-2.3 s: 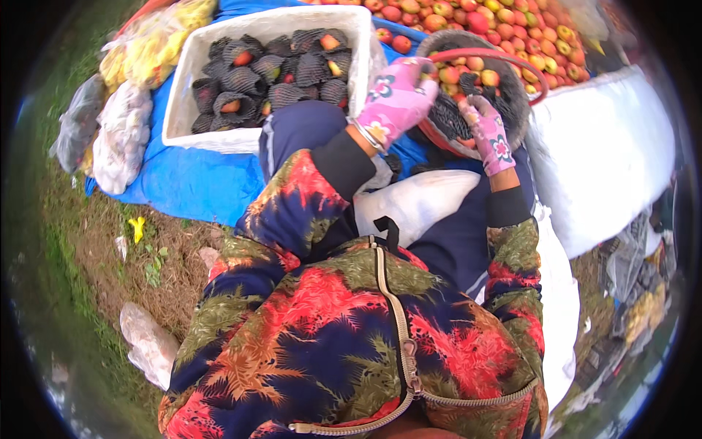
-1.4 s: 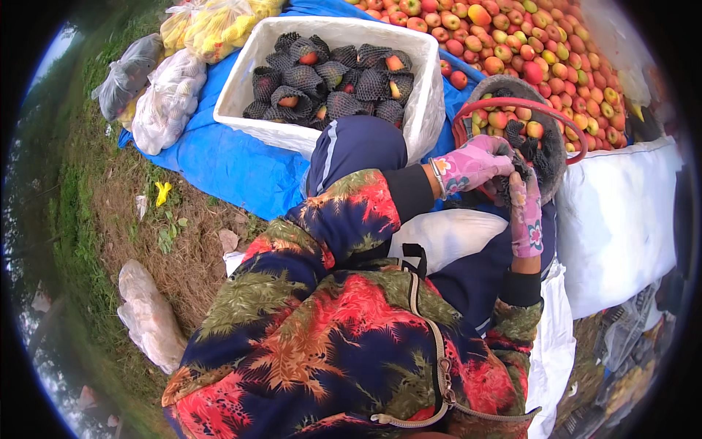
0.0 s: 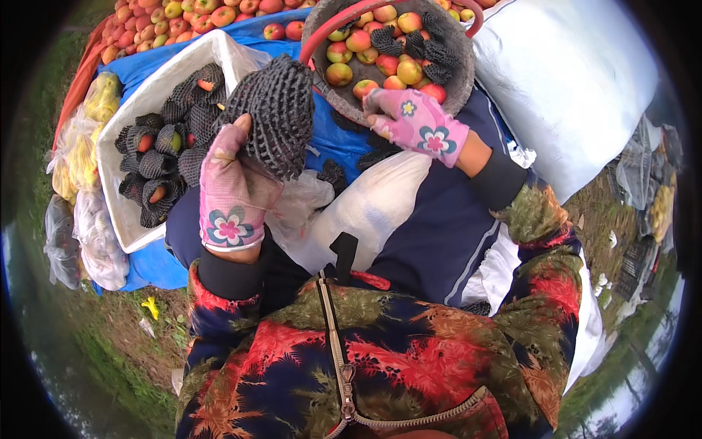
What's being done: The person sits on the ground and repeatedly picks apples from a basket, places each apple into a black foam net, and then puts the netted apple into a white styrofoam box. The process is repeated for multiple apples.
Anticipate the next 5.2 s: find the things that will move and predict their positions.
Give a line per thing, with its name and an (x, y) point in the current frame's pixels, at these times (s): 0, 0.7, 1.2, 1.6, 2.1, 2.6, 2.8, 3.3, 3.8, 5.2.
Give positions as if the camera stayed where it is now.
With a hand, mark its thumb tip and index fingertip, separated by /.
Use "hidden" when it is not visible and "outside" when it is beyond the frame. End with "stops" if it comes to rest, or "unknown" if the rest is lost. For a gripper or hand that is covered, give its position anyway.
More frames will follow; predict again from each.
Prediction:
black foam net: (272, 112) (238, 101) (323, 150) (351, 174) (166, 117) (204, 124) stops
red and yellow apple: (409, 71) (358, 49) (235, 240) (292, 302) (155, 119) hidden hidden hidden hidden hidden
black foam net: hidden hidden hidden hidden (351, 79) (361, 73) (365, 63) (410, 194) (404, 180) (362, 123)
left hand: (246, 125)/(261, 106) (242, 130)/(242, 114) (223, 182)/(286, 110) (260, 331)/(297, 211) (164, 110)/(148, 95) (176, 104)/(166, 83) (230, 76)/(241, 54) (409, 190)/(420, 171) (393, 181)/(402, 137) (302, 121)/(319, 118)
right hand: (374, 122)/(368, 107) (367, 36)/(360, 47) (391, 105)/(367, 118) (368, 176)/(337, 141) (417, 98)/(413, 84) (364, 67)/(358, 62) (396, 47)/(378, 45) (420, 201)/(429, 163) (406, 166)/(408, 148) (374, 176)/(379, 157)

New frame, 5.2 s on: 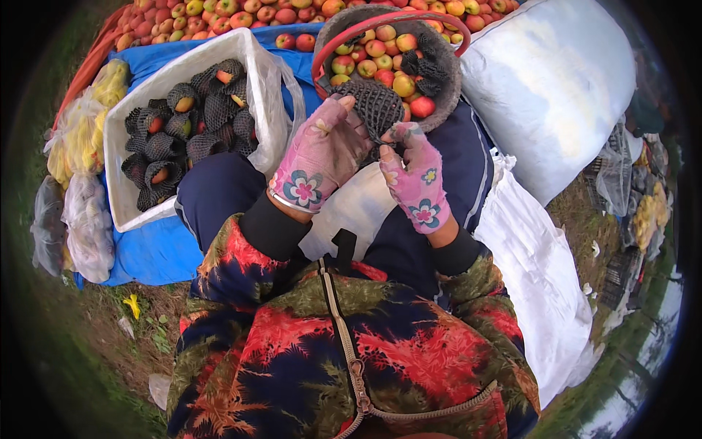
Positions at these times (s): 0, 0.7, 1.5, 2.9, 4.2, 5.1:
black foam net: (373, 110) (246, 76) (333, 153) (185, 120) (191, 124) (191, 124)
yellow-red apple: hidden hidden (318, 128) (181, 120) (189, 124) (189, 124)
black foam net: hidden hidden (427, 82) (427, 82) (383, 120) (379, 129)
left hand: (330, 97)/(342, 98) (192, 89)/(222, 61) (289, 112)/(334, 89) (188, 118)/(173, 97) (343, 92)/(344, 92) (390, 117)/(383, 102)
right hand: (380, 154)/(384, 139) (365, 73)/(359, 64) (417, 111)/(386, 138) (383, 114)/(383, 95) (411, 114)/(414, 93) (389, 113)/(391, 101)

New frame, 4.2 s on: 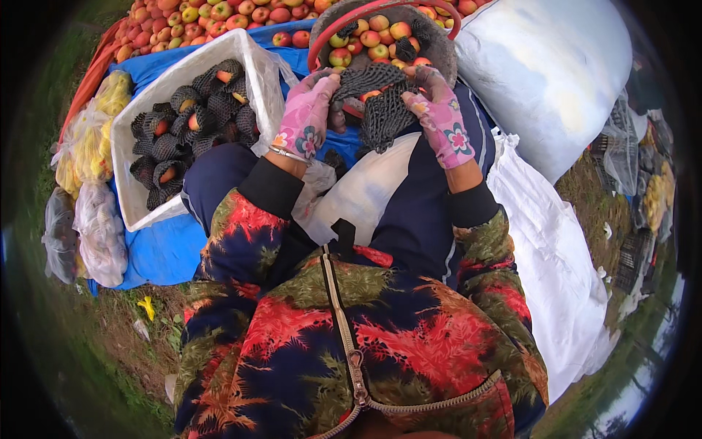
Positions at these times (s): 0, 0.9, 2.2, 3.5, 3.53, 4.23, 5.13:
black foam net: (380, 101) (375, 109) (379, 89) (283, 62) (283, 61) (322, 82) (371, 164)
red apple with yellow streaks: hidden hidden hidden hidden hidden (392, 63) (382, 133)
left hand: (337, 75)/(339, 77) (382, 93)/(377, 82) (379, 113)/(386, 116) (240, 64)/(264, 48) (235, 66)/(262, 49) (302, 69)/(321, 66) (357, 122)/(396, 122)
right hand: (406, 93)/(408, 74) (382, 91)/(384, 81) (380, 101)/(386, 84) (376, 54)/(379, 42) (376, 51)/(378, 37) (419, 38)/(383, 51) (403, 106)/(384, 110)

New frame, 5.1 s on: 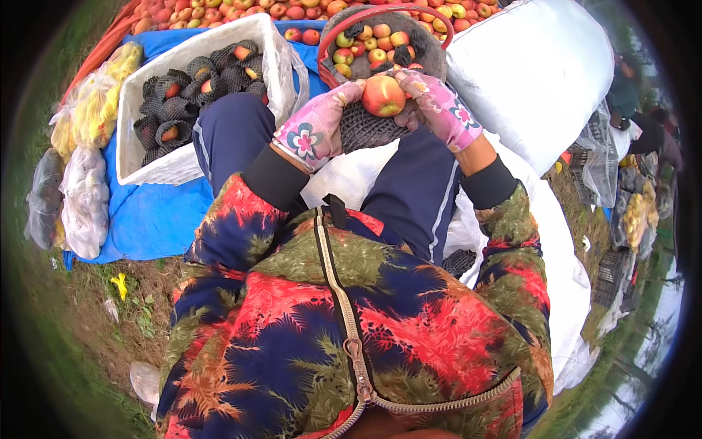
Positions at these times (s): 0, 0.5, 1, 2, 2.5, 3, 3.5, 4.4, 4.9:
black foam net: (371, 124) (360, 110) (249, 54) hidden hidden hidden hidden hidden hidden
red apple with yellow streaks: (384, 95) (351, 84) (238, 45) hidden hidden hidden hidden hidden hidden
black foam net: hidden (412, 68) (412, 68) (413, 75) (408, 57) (400, 89) (387, 69) (401, 84) (391, 79)
left hand: (366, 80)/(396, 88) (317, 71)/(354, 66) (243, 48)/(229, 30) (388, 93)/(389, 78) (379, 83)/(372, 65) (396, 71)/(393, 69) (379, 53)/(386, 53) (381, 80)/(374, 82) (384, 61)/(382, 62)
right hand: (403, 74)/(386, 82) (396, 94)/(355, 87) (279, 153)/(266, 119) (424, 69)/(422, 69) (408, 53)/(405, 56) (420, 78)/(420, 87) (398, 70)/(411, 62) (421, 101)/(415, 82) (416, 102)/(415, 87)

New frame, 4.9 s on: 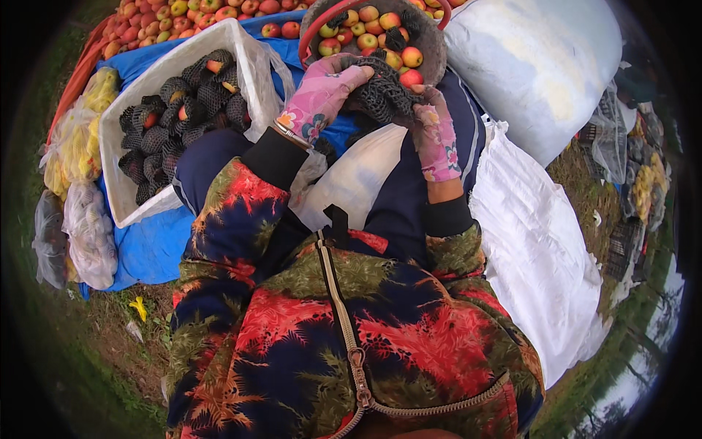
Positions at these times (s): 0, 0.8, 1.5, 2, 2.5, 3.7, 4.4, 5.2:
black foam net: (383, 91) (383, 101) (380, 122) (373, 132) (362, 95) (350, 109) (352, 102) (334, 89)
left hand: (372, 67)/(371, 65) (361, 67)/(368, 69) (373, 91)/(375, 87) (379, 112)/(381, 110) (340, 136)/(342, 110) (351, 162)/(344, 96) (356, 151)/(347, 87) (340, 132)/(324, 98)
right hand: (414, 106)/(412, 87) (404, 119)/(408, 90) (387, 131)/(389, 108) (384, 128)/(374, 134) (386, 64)/(377, 50) (348, 77)/(344, 58) (374, 63)/(370, 60) (370, 65)/(370, 52)

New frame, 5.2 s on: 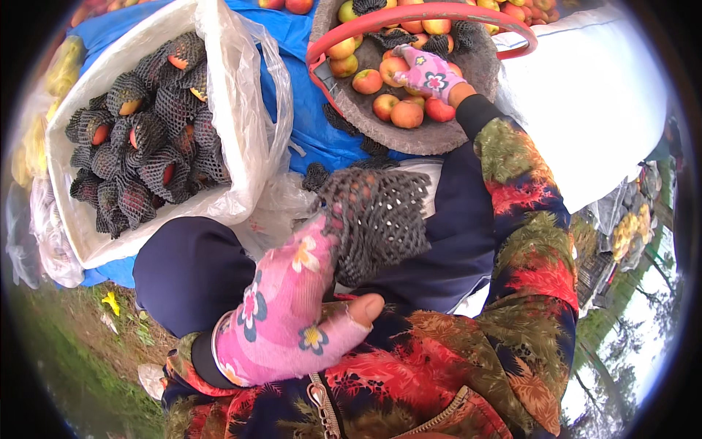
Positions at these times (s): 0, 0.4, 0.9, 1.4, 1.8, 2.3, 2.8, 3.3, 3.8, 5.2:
black foam net: (375, 219) (369, 172) (329, 198) (427, 341) (386, 310) (159, 109) (183, 126) stops
yellow apple with red blush: (395, 71) (412, 169) (426, 217) (424, 330) (362, 306) (150, 106) (183, 125) stops
black foam net: (391, 37) (391, 37) (391, 37) (391, 37) (391, 37) (391, 37) (386, 39) (444, 251) (437, 268) (372, 210)
left hand: (373, 302)/(351, 209) (402, 237)/(363, 135) (343, 229)/(305, 144) (383, 426)/(435, 349) (353, 366)/(343, 273) (158, 110)/(155, 70) (150, 142)/(146, 99) (438, 249)/(444, 215) (432, 261)/(432, 245) (296, 168)/(318, 156)
right hand: (397, 77)/(399, 56) (456, 161)/(411, 133) (483, 218)/(437, 184) (388, 301)/(398, 256) (444, 277)/(480, 222) (473, 125)/(469, 108) (394, 50)/(392, 45) (464, 223)/(459, 210) (420, 285)/(436, 247) (394, 257)/(392, 236)

